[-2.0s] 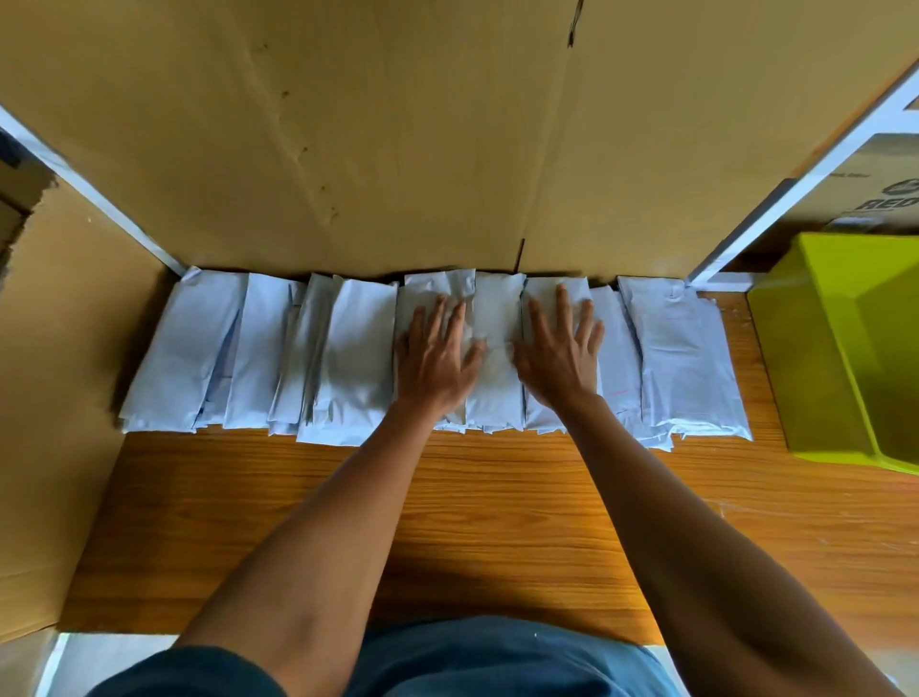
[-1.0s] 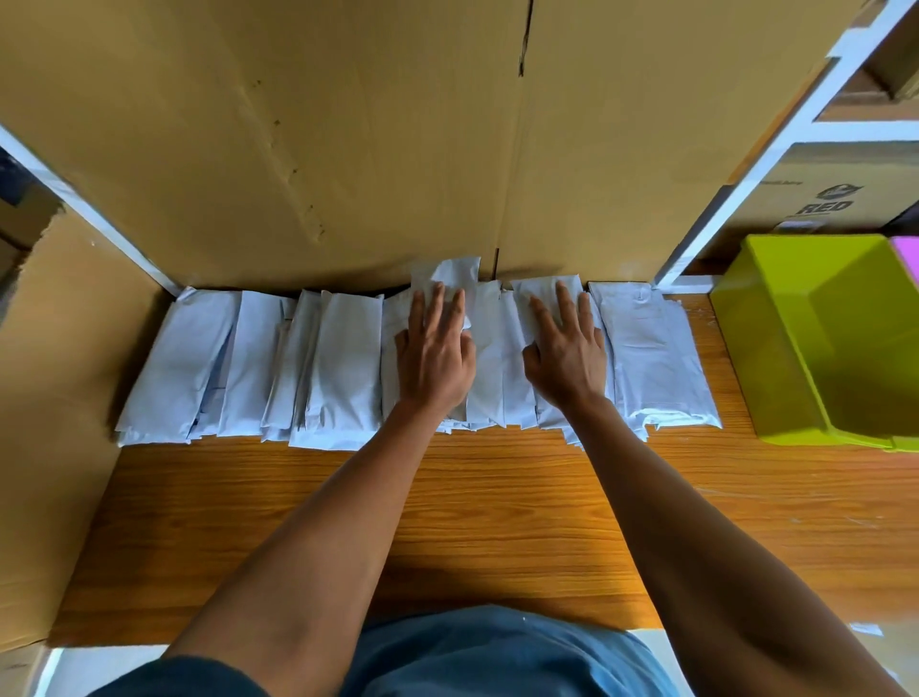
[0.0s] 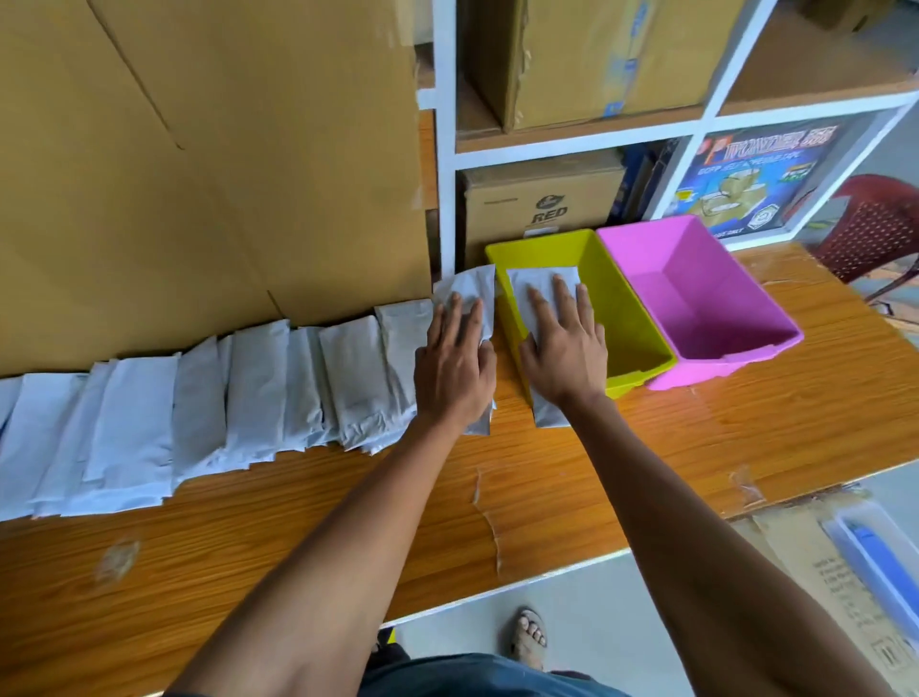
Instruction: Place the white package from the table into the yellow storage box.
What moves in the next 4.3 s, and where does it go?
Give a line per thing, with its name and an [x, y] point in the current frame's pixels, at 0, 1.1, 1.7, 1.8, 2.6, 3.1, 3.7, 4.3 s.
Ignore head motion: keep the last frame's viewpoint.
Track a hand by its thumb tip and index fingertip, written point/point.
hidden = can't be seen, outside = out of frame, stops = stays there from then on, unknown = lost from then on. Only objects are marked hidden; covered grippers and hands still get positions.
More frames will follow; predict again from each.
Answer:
white package: [462, 349] [550, 289] [539, 278] [538, 277] [561, 272] [535, 319] [537, 336] [541, 329]
white package: [550, 345] [601, 299] [580, 309] [578, 316] [587, 324] [593, 316] [579, 329] [583, 325]
left hand: [485, 343]/[476, 303] [566, 279]/[553, 248] [552, 265]/[532, 238] [549, 263]/[530, 236] [578, 260]/[555, 238] [563, 313]/[538, 285] [557, 323]/[532, 296] [559, 321]/[537, 284]
right hand: [526, 342]/[535, 290] [569, 288]/[581, 252] [551, 306]/[554, 276] [553, 312]/[552, 282] [585, 298]/[573, 260] [598, 298]/[574, 263] [563, 316]/[561, 289] [573, 316]/[564, 283]

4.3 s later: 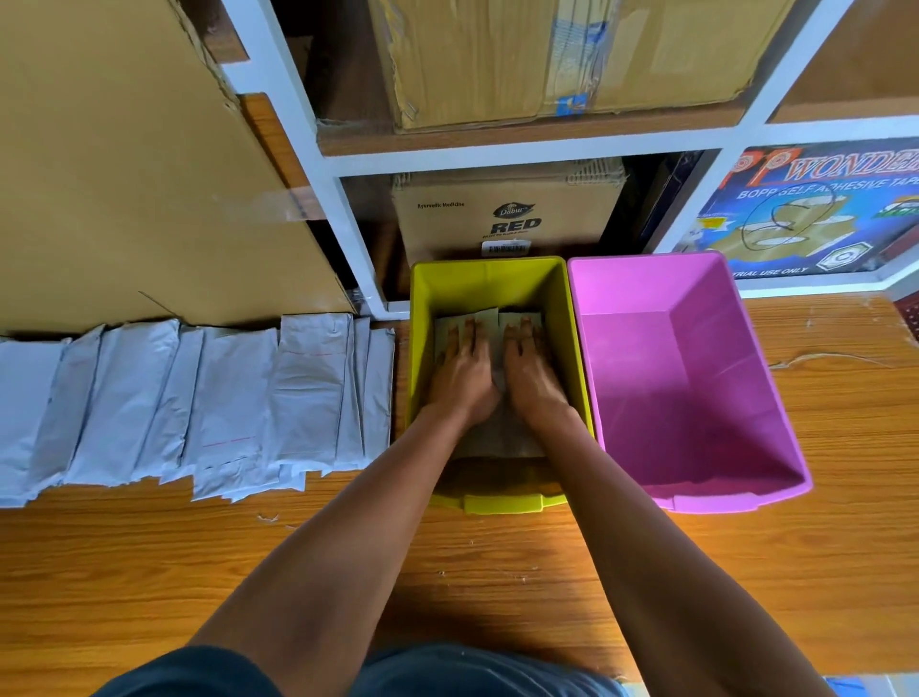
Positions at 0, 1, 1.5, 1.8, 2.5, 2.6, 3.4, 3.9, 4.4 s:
white package: [467, 382] [446, 415] stops
white package: [526, 382] [507, 390] [507, 390] [507, 390] [507, 390] [507, 390] hidden hidden hidden
white package: [234, 407] [234, 407] [234, 407] [234, 407] [237, 407] [231, 403] [342, 370] [451, 366] [463, 351]
white package: [309, 391] [309, 391] [309, 391] [309, 391] [317, 382] [313, 378] [440, 349] [514, 372] [515, 377]
left hand: [494, 374]/[478, 320] [237, 406]/[236, 372] [261, 397]/[242, 354] [259, 393]/[240, 349] [270, 392]/[245, 341] [262, 388]/[238, 337] [366, 345]/[346, 279] [472, 335]/[453, 281] [483, 325]/[465, 276]
right hand: [518, 366]/[517, 320] [286, 388]/[284, 355] [256, 399]/[287, 359] [270, 401]/[304, 358] [281, 402]/[297, 352] [273, 396]/[293, 346] [384, 358]/[427, 301] [495, 435]/[495, 331] [496, 414]/[510, 343]

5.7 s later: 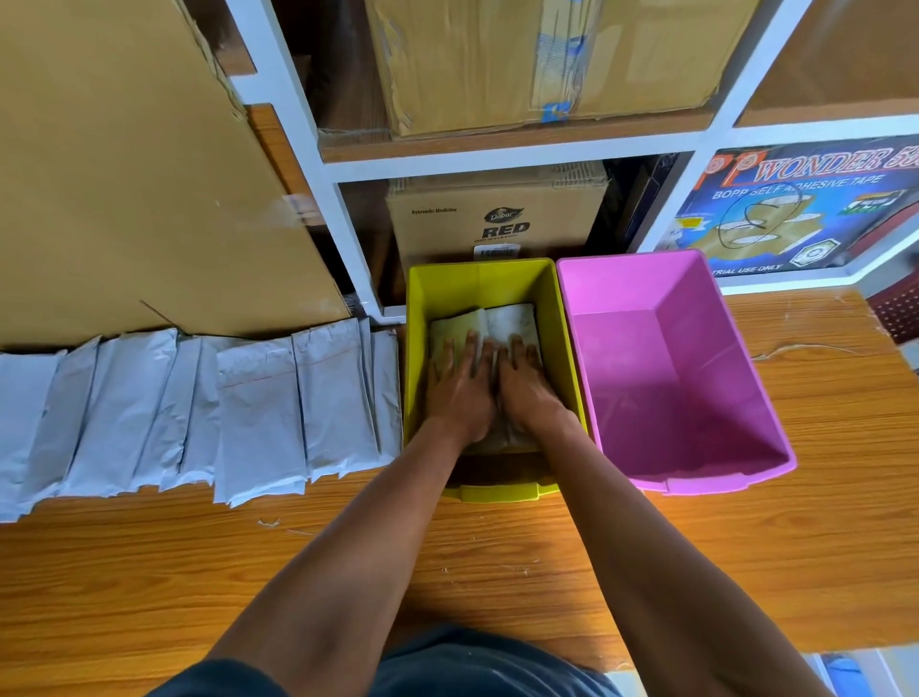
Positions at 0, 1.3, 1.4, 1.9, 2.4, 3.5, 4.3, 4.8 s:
white package: [261, 420] [261, 420] [261, 420] [261, 420] [261, 420] [236, 418] [233, 416] [274, 382]
white package: [336, 397] [336, 397] [336, 397] [336, 397] [336, 397] [342, 397] [330, 375] [387, 346]
left hand: [498, 383]/[488, 337] [443, 343]/[443, 300] [414, 348]/[416, 310] [267, 410]/[260, 380] [299, 423]/[270, 365] [272, 405]/[251, 353] [275, 393]/[251, 340] [326, 360]/[299, 298]
right hand: [506, 384]/[506, 341] [485, 346]/[479, 314] [449, 333]/[450, 310] [317, 400]/[312, 367] [313, 415]/[324, 377] [322, 426]/[333, 377] [315, 401]/[318, 344] [350, 351]/[375, 285]

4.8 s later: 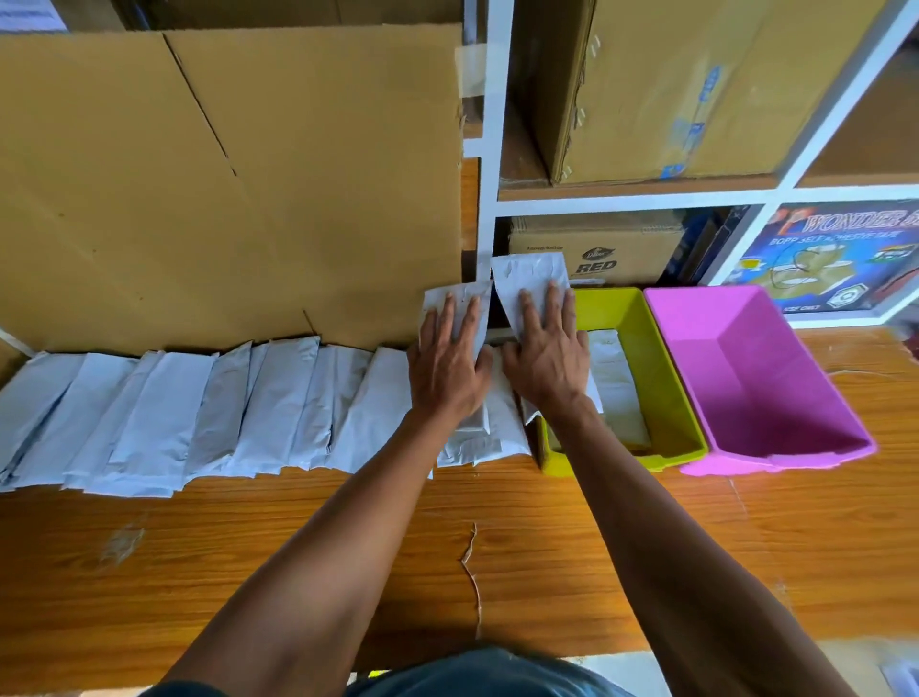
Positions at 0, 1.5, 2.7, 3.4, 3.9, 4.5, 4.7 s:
white package: [455, 359] [581, 365] [565, 384] stops
white package: [543, 335] [620, 379] [605, 386] [615, 381] stops
left hand: [488, 347]/[472, 297] [609, 349]/[584, 317] [594, 376]/[576, 350] [580, 337]/[577, 313] [442, 385]/[434, 353] [417, 414]/[405, 370] [415, 404]/[396, 368]
right hand: [509, 341]/[530, 290] [606, 375]/[618, 341] [596, 376]/[601, 350] [605, 350]/[597, 325] [487, 362]/[477, 334] [431, 432]/[450, 389] [449, 424]/[453, 392]

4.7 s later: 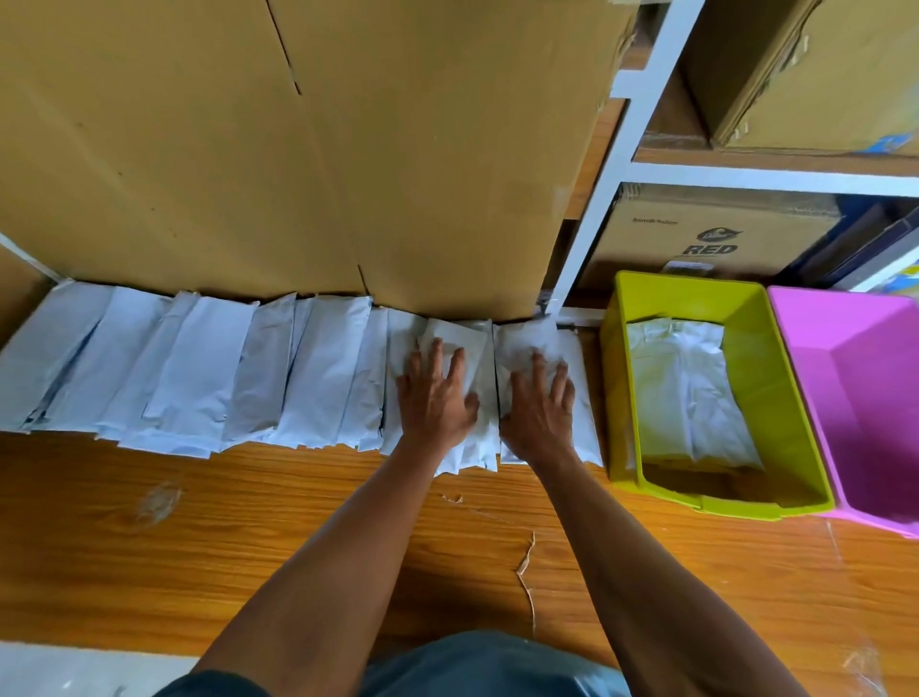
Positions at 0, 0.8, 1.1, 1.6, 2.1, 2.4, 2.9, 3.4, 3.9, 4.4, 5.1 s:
white package: [442, 389] [451, 386] [450, 386] [451, 389] [458, 387] [467, 385] [559, 366] [672, 382] [688, 382] [691, 383] [682, 378]
white package: [528, 388] [539, 386] [547, 384] [550, 386] [549, 381] [556, 368] [666, 357] [755, 401] [728, 400] [708, 396] [710, 391]
left hand: [476, 392]/[457, 347] [484, 385]/[461, 339] [480, 386]/[466, 335] [482, 388]/[467, 338] [494, 375]/[475, 325] [512, 366]/[486, 313] [596, 353]/[580, 287] [703, 362]/[689, 302] [716, 360]/[700, 302] [718, 363]/[699, 309] [713, 359]/[696, 312]
right hand: [511, 417]/[518, 379] [498, 396]/[523, 349] [512, 387]/[529, 349] [519, 394]/[537, 345] [507, 363]/[533, 325] [516, 347]/[542, 308] [628, 343]/[658, 288] [716, 383]/[743, 336] [696, 385]/[715, 345] [663, 398]/[681, 349] [687, 380]/[709, 343]

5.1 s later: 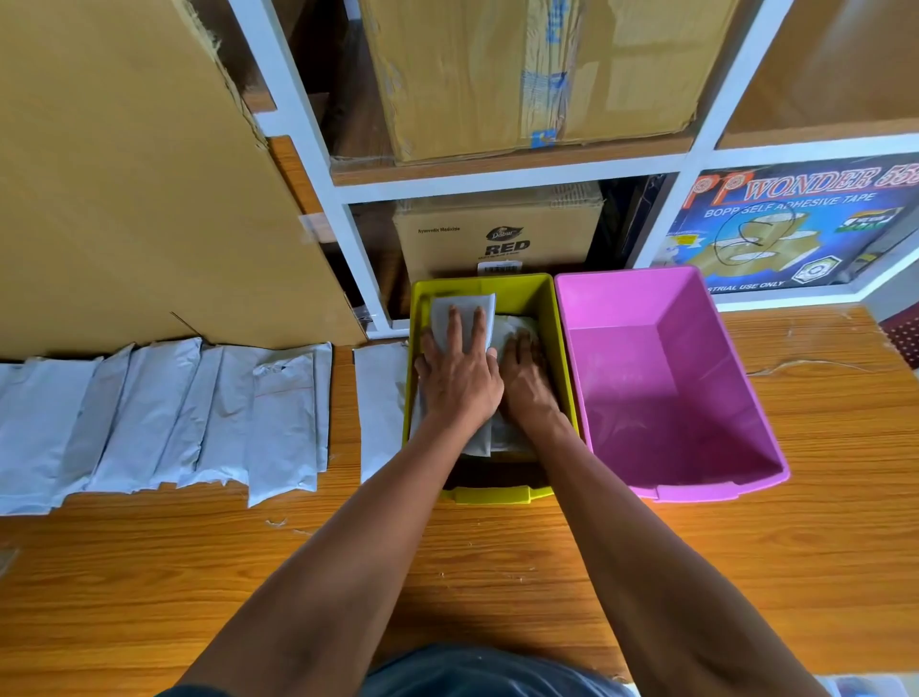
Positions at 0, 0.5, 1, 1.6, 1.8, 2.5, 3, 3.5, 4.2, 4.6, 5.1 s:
white package: [281, 428] [281, 428] [281, 428] [281, 428] [281, 428] [281, 428] [281, 428] [280, 418] [269, 390] [295, 366] [394, 352]
white package: [382, 408] [382, 408] [382, 408] [382, 408] [382, 408] [382, 408] [382, 408] [379, 405] [340, 374] [360, 341] [488, 362]
left hand: [493, 352]/[475, 309] [493, 389]/[481, 341] [490, 378]/[480, 339] [497, 388]/[485, 346] [496, 391]/[487, 347] [401, 342]/[404, 307] [304, 407]/[287, 369] [317, 418]/[300, 368] [289, 376]/[269, 328] [318, 346]/[299, 296] [418, 338]/[398, 281]
right hand: [502, 374]/[521, 335] [502, 373]/[508, 334] [506, 376]/[510, 335] [502, 374]/[507, 335] [504, 372]/[508, 335] [442, 337]/[446, 314] [334, 404]/[348, 367] [342, 411]/[357, 367] [305, 367]/[327, 331] [334, 339]/[357, 293] [463, 359]/[485, 311]

